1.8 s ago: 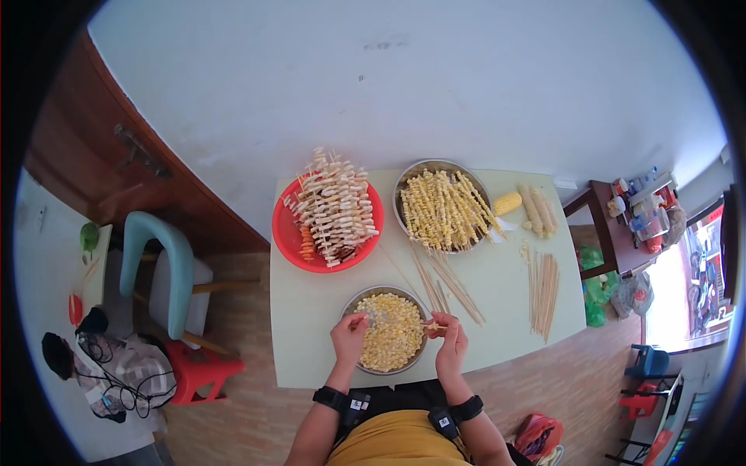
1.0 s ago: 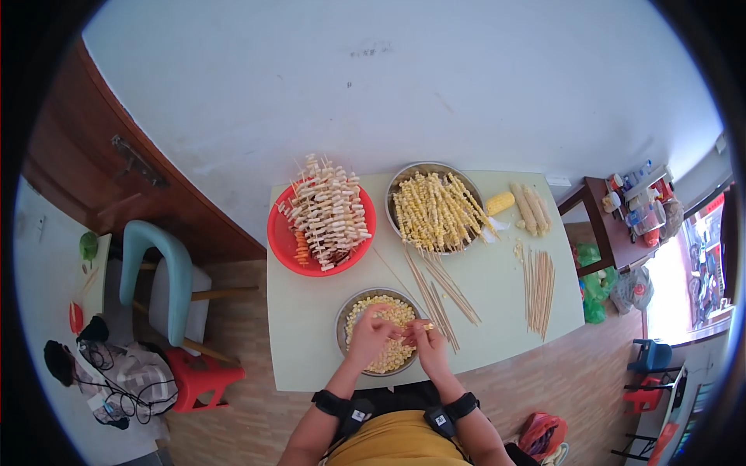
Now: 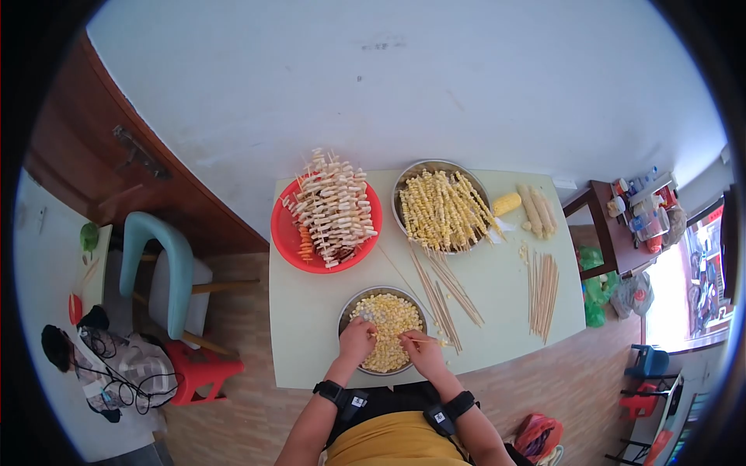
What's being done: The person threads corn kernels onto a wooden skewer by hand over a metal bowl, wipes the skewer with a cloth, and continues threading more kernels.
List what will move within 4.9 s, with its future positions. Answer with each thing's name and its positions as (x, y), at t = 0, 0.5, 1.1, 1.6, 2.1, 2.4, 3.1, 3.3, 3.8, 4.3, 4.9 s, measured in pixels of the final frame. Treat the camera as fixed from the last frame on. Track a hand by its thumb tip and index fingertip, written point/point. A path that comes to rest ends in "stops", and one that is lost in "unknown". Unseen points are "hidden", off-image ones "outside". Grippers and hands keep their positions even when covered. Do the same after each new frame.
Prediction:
wooden skewer with corn kernels: (427, 340) (433, 345) (433, 344) (430, 344) (453, 332) (443, 331) (386, 323) (378, 326) (371, 321) (415, 331) (447, 333)
left hand: (374, 340)/(373, 334) (372, 333)/(371, 329) (375, 331)/(374, 329) (375, 333)/(374, 330) (374, 328)/(376, 326) (381, 332)/(382, 329) (349, 323)/(353, 321) (381, 328)/(384, 325) (396, 330)/(400, 326) (377, 320)/(385, 327) (380, 342)/(377, 337)
right hand: (405, 340)/(404, 339) (403, 337)/(400, 339) (404, 337)/(400, 338) (403, 337)/(401, 338) (427, 326)/(416, 329) (430, 324)/(416, 330) (442, 320)/(421, 320) (427, 322)/(407, 323) (421, 323)/(400, 324) (415, 323)/(403, 325) (429, 327)/(420, 331)

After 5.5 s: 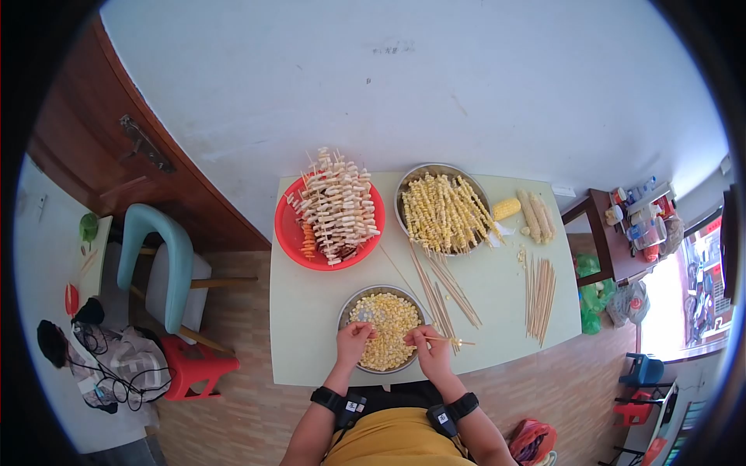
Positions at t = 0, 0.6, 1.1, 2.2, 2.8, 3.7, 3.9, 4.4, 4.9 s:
wooden skewer with corn kernels: (441, 339) (439, 340) (433, 343) (398, 324) (396, 348) (440, 343) (440, 345) (438, 350) (427, 351)
left hand: (369, 326)/(371, 327) (370, 326)/(372, 327) (376, 326)/(376, 325) (395, 325)/(399, 322) (362, 337)/(365, 336) (365, 325)/(363, 320) (371, 326)/(370, 321) (372, 327)/(371, 322) (378, 329)/(380, 323)
right hand: (416, 333)/(411, 336) (415, 334)/(410, 339) (409, 336)/(407, 339) (429, 322)/(414, 321) (375, 349)/(376, 348) (410, 332)/(404, 337) (411, 331)/(405, 337) (408, 334)/(403, 340) (403, 337)/(400, 340)

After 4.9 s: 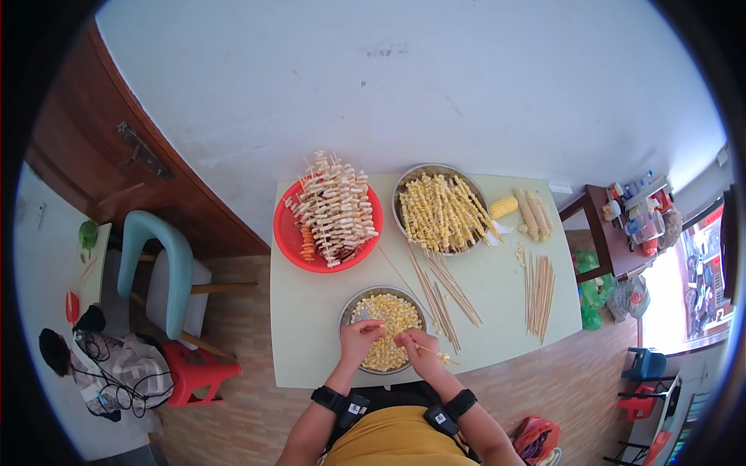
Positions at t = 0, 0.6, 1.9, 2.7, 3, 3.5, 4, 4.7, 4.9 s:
wooden skewer with corn kernels: (428, 349) (404, 327) (427, 347) (434, 327) (427, 305) (433, 328) (425, 299) (398, 304) (412, 304)
left hand: (379, 330)/(380, 323) (363, 316)/(364, 310) (378, 358)/(371, 336) (382, 366)/(369, 336) (385, 336)/(372, 327) (389, 358)/(368, 334) (369, 334)/(358, 305) (384, 351)/(368, 322) (381, 347)/(370, 322)
right hand: (403, 336)/(401, 340) (450, 323)/(420, 325) (409, 345)/(406, 353) (411, 331)/(410, 343) (403, 312)/(399, 325) (408, 327)/(401, 330) (408, 310)/(403, 308) (394, 324)/(391, 318) (400, 320)/(392, 315)

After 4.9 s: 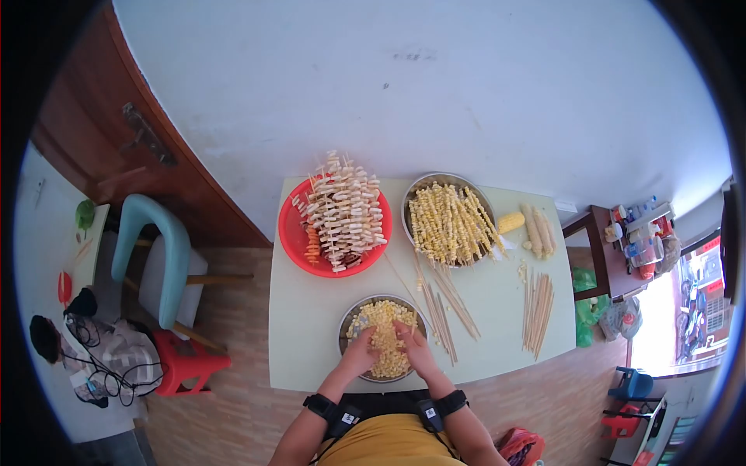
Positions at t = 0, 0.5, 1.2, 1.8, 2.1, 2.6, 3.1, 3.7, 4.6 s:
wooden skewer with corn kernels: (416, 315) (425, 320) (454, 326) (445, 338) (462, 337) (457, 347) (447, 347) (441, 353) (444, 355)
left hand: (382, 355)/(372, 329) (373, 348)/(371, 337) (372, 342)/(372, 336) (377, 344)/(381, 337) (390, 345)/(390, 336) (387, 341)/(384, 336) (381, 341)/(380, 334) (384, 341)/(386, 335) (369, 331)/(371, 325)
right hand: (403, 330)/(395, 324) (416, 329)/(402, 328) (429, 328)/(413, 336) (407, 332)/(402, 339) (433, 328)/(422, 338) (423, 334)/(413, 338) (408, 338)/(403, 342) (402, 340)/(397, 343) (416, 339)/(412, 346)

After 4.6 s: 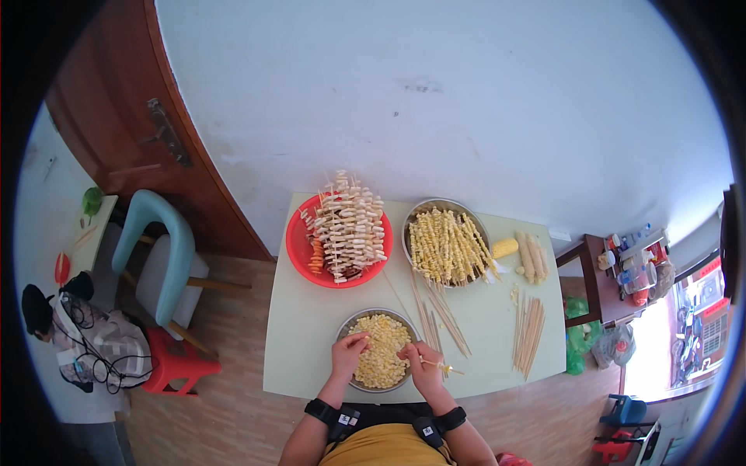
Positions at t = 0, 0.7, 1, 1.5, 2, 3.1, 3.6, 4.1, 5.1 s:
wooden skewer with corn kernels: (435, 363) (442, 356) (443, 354) (432, 357) (385, 339) (435, 352) (448, 357) stops
left hand: (365, 341)/(366, 335) (364, 341)/(370, 337) (369, 343)/(374, 339) (371, 340)/(376, 340) (366, 341)/(369, 341) (368, 341)/(368, 342) (382, 354)/(381, 347) (370, 344)/(375, 341) (371, 346)/(375, 343)
right hand: (409, 347)/(405, 354) (426, 341)/(414, 350) (435, 341)/(420, 351) (430, 344)/(415, 352) (437, 345)/(426, 345) (433, 342)/(420, 351) (428, 350)/(422, 353) (418, 353)/(414, 354) (425, 353)/(419, 355)

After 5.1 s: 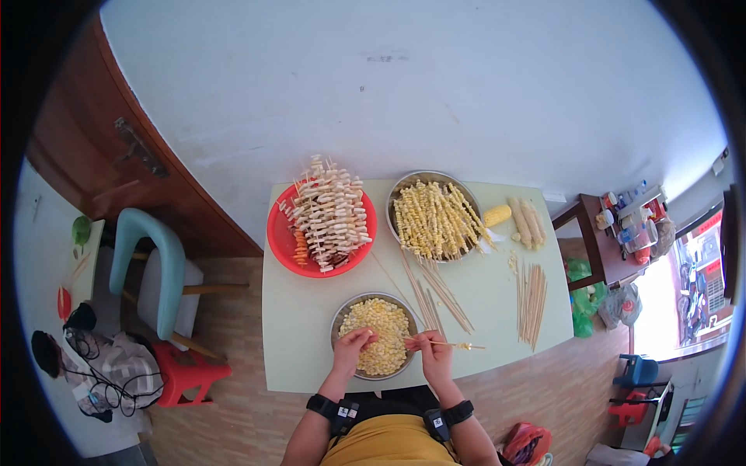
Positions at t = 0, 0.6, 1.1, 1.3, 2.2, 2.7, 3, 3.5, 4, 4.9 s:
wooden skewer with corn kernels: (445, 344) (444, 344) (444, 342) (439, 341) (387, 334) (378, 333) (378, 334) (425, 353) (441, 356) (427, 360)
left hand: (367, 334)/(371, 330) (367, 335)/(371, 329) (370, 338)/(374, 333) (371, 338)/(375, 333) (361, 334)/(367, 331) (398, 343)/(402, 343) (387, 337)/(391, 335) (382, 334)/(387, 339) (368, 336)/(365, 332) (363, 334)/(361, 333)
right hand: (422, 337)/(416, 339) (422, 337)/(416, 341) (427, 337)/(420, 339) (430, 336)/(422, 339) (448, 331)/(430, 331) (425, 337)/(409, 340) (413, 340)/(405, 339) (409, 335)/(403, 341) (410, 334)/(406, 346) (395, 339)/(391, 348)

